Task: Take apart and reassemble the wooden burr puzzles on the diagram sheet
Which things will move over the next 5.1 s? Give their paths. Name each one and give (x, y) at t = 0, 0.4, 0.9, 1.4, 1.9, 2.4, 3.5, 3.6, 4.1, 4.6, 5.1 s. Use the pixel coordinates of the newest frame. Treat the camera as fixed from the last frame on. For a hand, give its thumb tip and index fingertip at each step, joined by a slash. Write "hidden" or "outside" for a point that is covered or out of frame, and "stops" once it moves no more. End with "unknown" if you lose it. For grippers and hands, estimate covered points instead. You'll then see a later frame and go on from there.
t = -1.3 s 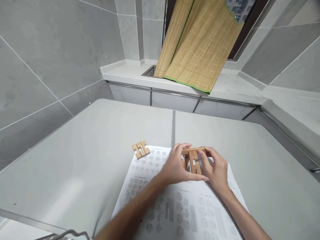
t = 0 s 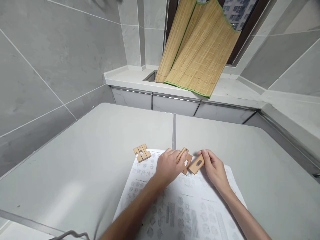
flat wooden piece with oval slot: (197, 164) (193, 169) (191, 165) (183, 159) (165, 155) (163, 153) stops
flat notched wooden piece marked 3: (182, 154) (179, 155) (171, 153) (163, 151) (154, 148) (150, 157) stops
flat notched wooden piece marked 1: (187, 164) (186, 163) (184, 162) (178, 158) (160, 152) (156, 154) stops
left hand: (184, 153)/(182, 163) (181, 155)/(181, 152) (193, 170)/(190, 154) (190, 170)/(188, 157) (171, 164)/(169, 150) (137, 136)/(137, 135) (139, 140)/(140, 142) (139, 139)/(140, 142) (139, 139)/(139, 142) (139, 139)/(139, 142) (148, 159)/(142, 144)
right hand: (203, 151)/(198, 156) (195, 155)/(193, 160) (194, 155)/(190, 155) (192, 156)/(190, 154) (191, 157)/(189, 157) (190, 158)/(188, 159) (190, 160)/(188, 161) stops

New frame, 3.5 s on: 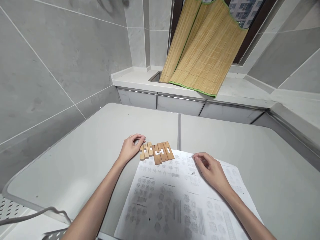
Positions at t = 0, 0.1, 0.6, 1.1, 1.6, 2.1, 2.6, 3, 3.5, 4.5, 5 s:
pale notched wooden block: (142, 153) (142, 153) (142, 153) (142, 153) (142, 153) (135, 150) (183, 171) (183, 170) (177, 160) (181, 166) (179, 163)
pale notched wooden block: (146, 151) (146, 151) (146, 151) (146, 151) (146, 152) (140, 149) (189, 173) stops
pale notched wooden block: (150, 149) (150, 149) (150, 149) (150, 149) (150, 149) (144, 146) (194, 171) (194, 171) (193, 166) (191, 163) (199, 155)
left hand: (145, 138)/(146, 140) (145, 137)/(146, 140) (145, 137)/(146, 140) (146, 137)/(145, 140) (155, 156)/(148, 142) (150, 153)/(141, 140) (198, 188)/(195, 162) (191, 189)/(186, 162) (183, 172)/(179, 151) (191, 179)/(183, 157) (188, 175)/(182, 156)
right hand: (195, 158)/(193, 160) (195, 158)/(193, 160) (195, 158)/(193, 160) (195, 158)/(193, 160) (195, 158)/(193, 160) (195, 158)/(193, 160) (197, 157)/(195, 159) (194, 162)/(194, 162) (195, 172)/(191, 164) (197, 161)/(189, 162) (201, 155)/(200, 154)

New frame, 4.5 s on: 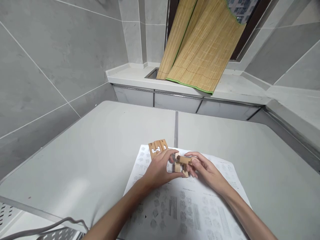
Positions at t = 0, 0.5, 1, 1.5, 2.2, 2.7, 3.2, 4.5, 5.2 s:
pale notched wooden block: (177, 164) (175, 161) (175, 164) (175, 164) (175, 161) (177, 161) (180, 166) (184, 159) (176, 150)
pale notched wooden block: (185, 172) (185, 172) (185, 172) (185, 168) (187, 162) (186, 157) (178, 165) (188, 162) (174, 154)
pale notched wooden block: (186, 161) (194, 152) (191, 157) (190, 152) stops
left hand: (187, 177)/(179, 155) (183, 173)/(178, 154) (184, 179)/(179, 156) (182, 179)/(177, 158) (182, 174)/(178, 155) (185, 172)/(179, 153) (186, 176)/(183, 158) (185, 165)/(183, 169) (179, 153)/(179, 161)
right hand: (192, 158)/(185, 159) (196, 152)/(196, 151) (192, 158)/(191, 154) (192, 161)/(192, 163) (188, 164)/(191, 169) (189, 160)/(184, 163) (184, 167)/(185, 167) (181, 169)/(189, 160) (191, 158)/(191, 153)

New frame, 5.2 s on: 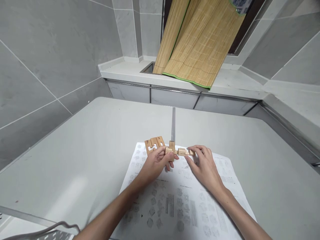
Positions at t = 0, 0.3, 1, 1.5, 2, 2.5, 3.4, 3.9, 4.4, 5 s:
flat wooden piece with oval slot: (161, 142) (161, 142) (161, 142) (161, 142) (161, 142) (161, 142) (161, 142) (161, 142) (155, 152) (158, 156)
flat notched wooden piece marked 1: (155, 143) (155, 143) (155, 143) (155, 143) (155, 143) (155, 143) (155, 143) (152, 148) (151, 152) (153, 156)
pale notched wooden block: (172, 147) (172, 148) (173, 157) (175, 162) (175, 159) (177, 165) (175, 170) (197, 148) (220, 158) (226, 165)
pale notched wooden block: (170, 153) (171, 153) (172, 159) (171, 157) (171, 155) (175, 161) (174, 170) (197, 147) (219, 155) (225, 166)
pale notched wooden block: (186, 152) (186, 153) (183, 156) (181, 157) (180, 157) (180, 163) (179, 169) (198, 147) (220, 157) (227, 166)
left hand: (176, 151)/(176, 159) (175, 152)/(176, 160) (174, 151)/(177, 155) (177, 155)/(181, 159) (178, 154)/(178, 151) (190, 180)/(183, 153) (184, 178)/(183, 155) (172, 162)/(166, 141) (166, 158)/(157, 137) (168, 162)/(160, 137)
right hand: (188, 155)/(188, 150) (189, 153)/(187, 153) (190, 156)/(185, 156) (186, 161)/(182, 158) (183, 160)/(181, 157) (186, 158)/(182, 158) (183, 160)/(180, 168) (205, 145)/(204, 150) (227, 155)/(227, 159) (215, 162)/(214, 157)

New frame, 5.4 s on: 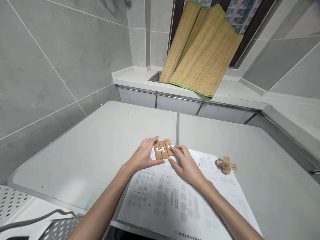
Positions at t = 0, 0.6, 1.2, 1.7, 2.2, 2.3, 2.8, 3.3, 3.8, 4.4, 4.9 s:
flat wooden piece with oval slot: (170, 148) (175, 147) (179, 142) (178, 141) (176, 143) (175, 143) (175, 145) (178, 142) (170, 146) stops
flat notched wooden piece marked 3: (158, 151) (154, 148) (158, 138) (172, 148) (172, 150) (172, 151) (172, 151) (174, 148) (174, 147) stops
flat notched wooden piece marked 1: (163, 149) (162, 142) stops
left hand: (164, 163)/(160, 138) (157, 157)/(160, 137) (157, 141)/(155, 149) (174, 153)/(173, 159) (174, 157)/(175, 161) (174, 157)/(175, 161) (174, 156)/(176, 161) (172, 152)/(174, 159) (173, 151)/(168, 160) (173, 151)/(170, 161) (172, 151)/(174, 161)
right hand: (172, 159)/(169, 149) (174, 157)/(176, 154) (183, 149)/(181, 153) (184, 150)/(178, 144) (185, 153)/(177, 144) (184, 154)/(176, 145) (181, 156)/(176, 145) (184, 153)/(180, 141) (177, 160)/(170, 147) (177, 160)/(170, 149) (179, 160)/(173, 153)

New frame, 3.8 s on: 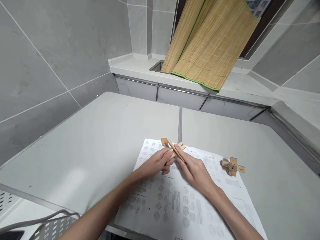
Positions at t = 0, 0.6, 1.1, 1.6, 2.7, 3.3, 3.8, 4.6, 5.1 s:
flat wooden piece with oval slot: (175, 150) (175, 151) (174, 150) (155, 133) (166, 141) (170, 145) (175, 151) (187, 144) (218, 153)
flat notched wooden piece marked 3: (178, 148) (179, 147) (178, 145) (156, 128) (166, 135) (173, 140) (177, 144) (186, 145) (217, 154)
flat notched wooden piece marked 1: (165, 143) (165, 143) (165, 143) (166, 148) (178, 153) (185, 146) (178, 151) (185, 143) (216, 154)
left hand: (176, 151)/(170, 160) (176, 152)/(172, 162) (175, 152)/(176, 161) (159, 135)/(161, 140) (167, 144)/(171, 151) (171, 149)/(173, 159) (175, 157)/(178, 166) (180, 162)/(183, 170) (180, 166)/(184, 166)
right hand: (179, 160)/(172, 145) (180, 161)/(172, 148) (182, 161)/(175, 153) (168, 166)/(164, 149) (179, 155)/(178, 156) (191, 147)/(184, 146) (185, 150)/(177, 149) (197, 144)/(190, 145) (227, 151)/(226, 153)

